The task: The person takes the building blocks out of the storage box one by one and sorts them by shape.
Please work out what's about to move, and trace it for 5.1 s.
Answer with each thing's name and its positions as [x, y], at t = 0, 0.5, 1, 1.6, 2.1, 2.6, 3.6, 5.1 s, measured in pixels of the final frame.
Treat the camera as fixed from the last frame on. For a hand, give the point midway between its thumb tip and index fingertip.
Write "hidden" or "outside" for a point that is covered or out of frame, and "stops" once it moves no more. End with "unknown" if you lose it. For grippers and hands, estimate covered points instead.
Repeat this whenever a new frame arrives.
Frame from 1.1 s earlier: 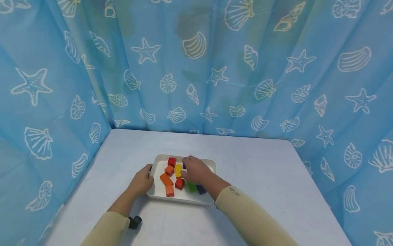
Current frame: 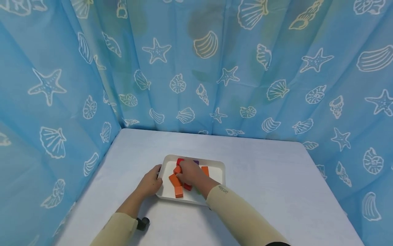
orange cube: [177, 170] [184, 165] [220, 162] [236, 171] stops
right hand: [183, 173] [189, 164] [224, 162] [240, 171] [239, 173] [239, 172] [188, 160] [192, 163]

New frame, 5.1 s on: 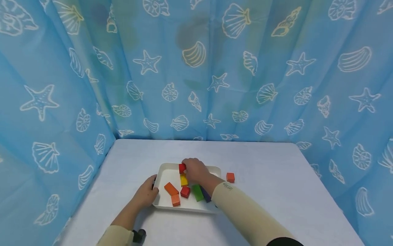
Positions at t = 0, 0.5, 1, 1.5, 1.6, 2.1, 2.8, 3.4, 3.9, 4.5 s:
red cube: [182, 167] [200, 166] [218, 165] [236, 168] [239, 169] [243, 176] stops
right hand: [187, 169] [205, 165] [222, 166] [240, 168] [242, 170] [245, 176] [244, 177] [244, 177] [244, 175] [211, 168]

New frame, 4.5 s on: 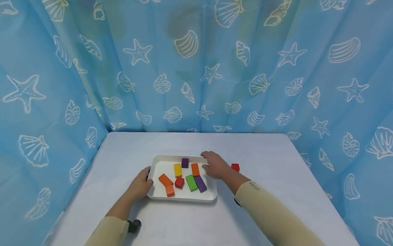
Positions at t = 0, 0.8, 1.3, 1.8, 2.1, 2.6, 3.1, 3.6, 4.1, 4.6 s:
red cube: [179, 182] [179, 181] [183, 177] [199, 168] [209, 163] [231, 160] [244, 162] [246, 168] stops
right hand: [204, 160] [183, 181] [187, 176] [202, 167] [213, 163] [233, 161] [245, 163] [246, 168] [247, 168] [249, 165]

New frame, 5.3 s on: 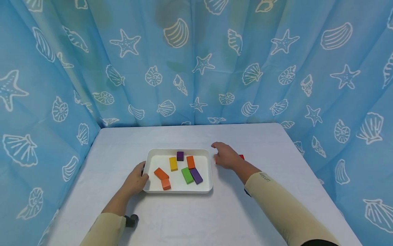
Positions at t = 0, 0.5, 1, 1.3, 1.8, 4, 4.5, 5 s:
purple cube: [180, 156] [180, 156] [179, 157] [178, 158] [179, 157] [252, 156] stops
right hand: [216, 151] [188, 155] [183, 155] [183, 157] [184, 156] [253, 156] [251, 158] [254, 154]

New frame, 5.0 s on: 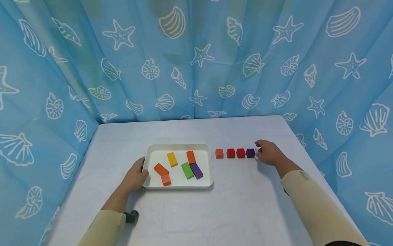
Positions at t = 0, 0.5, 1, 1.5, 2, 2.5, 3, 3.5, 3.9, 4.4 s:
orange cube: [166, 180] [166, 180] [166, 180] [166, 180] [166, 180] [179, 166] [215, 148] [250, 145] [261, 148] [261, 152]
right hand: [255, 148] [231, 144] [188, 157] [171, 175] [170, 178] [183, 165] [217, 148] [251, 145] [262, 148] [262, 151]

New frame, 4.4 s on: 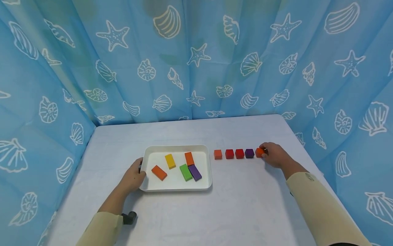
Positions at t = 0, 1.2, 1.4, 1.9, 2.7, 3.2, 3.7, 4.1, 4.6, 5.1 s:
orange rectangular block: [159, 173] [159, 173] [159, 173] [159, 173] [158, 174] [158, 175] [163, 166] [171, 157] [192, 149] [208, 153]
right hand: [261, 151] [236, 144] [214, 145] [172, 161] [163, 170] [163, 172] [168, 165] [175, 158] [195, 149] [210, 153]

